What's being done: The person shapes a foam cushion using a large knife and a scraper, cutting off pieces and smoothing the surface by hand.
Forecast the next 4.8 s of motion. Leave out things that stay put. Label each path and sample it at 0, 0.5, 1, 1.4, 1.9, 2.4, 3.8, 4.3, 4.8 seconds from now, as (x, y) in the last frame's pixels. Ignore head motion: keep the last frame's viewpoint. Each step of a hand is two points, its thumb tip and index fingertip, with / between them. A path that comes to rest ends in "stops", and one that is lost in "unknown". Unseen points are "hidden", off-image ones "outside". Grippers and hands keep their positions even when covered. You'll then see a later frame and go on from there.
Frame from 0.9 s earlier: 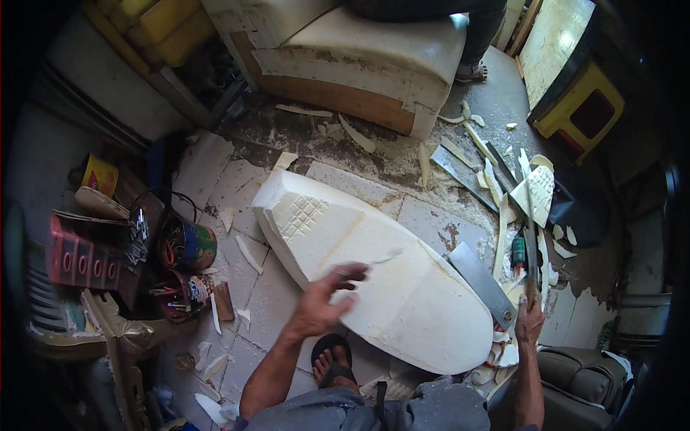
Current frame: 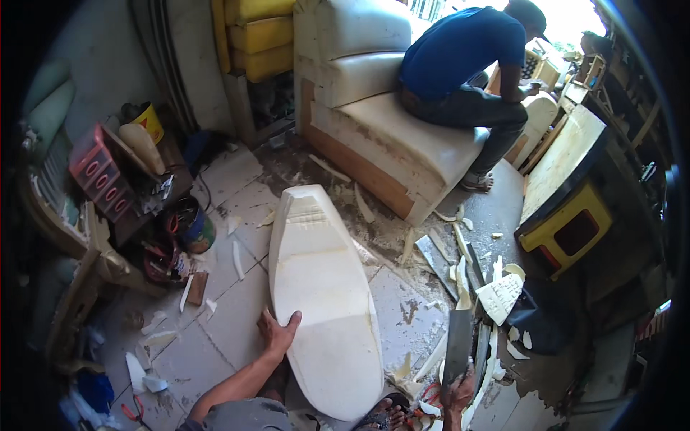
white foam seat cushion: (325, 302) (296, 333) (304, 332) (304, 330) (305, 331) (302, 315) stops
long flat metal blade: (458, 345) (384, 306) (328, 267) (346, 288) (342, 248) (347, 298) (339, 262) (337, 259) (337, 256)
left hand: (300, 313)/(273, 300) (262, 350)/(251, 337) (310, 276)/(304, 247) (319, 277)/(313, 247) (325, 277)/(319, 248) (321, 278)/(316, 249) (312, 275)/(309, 245) stops
right hand: (461, 375)/(470, 363) (374, 336)/(385, 312) (325, 301)/(331, 279) (339, 315)/(343, 292) (339, 289)/(344, 269) (341, 323)/(344, 298) (324, 291)/(332, 272) (325, 284)/(331, 266) (327, 293)/(334, 275)

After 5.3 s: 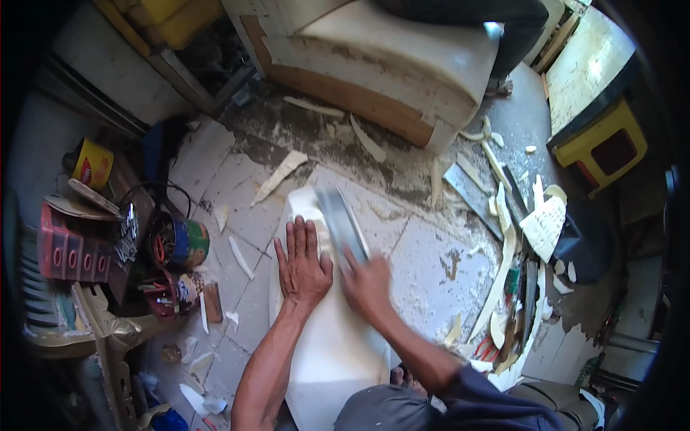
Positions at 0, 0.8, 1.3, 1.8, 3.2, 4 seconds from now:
long flat metal blade: (343, 227) (350, 237) (339, 211) (348, 222) (347, 183) (366, 237)
left hand: (326, 259)/(309, 225) (323, 253)/(308, 220) (327, 251)/(312, 218) (328, 251)/(311, 217) (336, 245)/(320, 211) (334, 242)/(318, 207)
right hand: (342, 260)/(343, 235) (350, 268)/(350, 244) (348, 249)/(345, 223) (352, 261)/(349, 235) (354, 235)/(354, 218) (368, 269)/(368, 245)

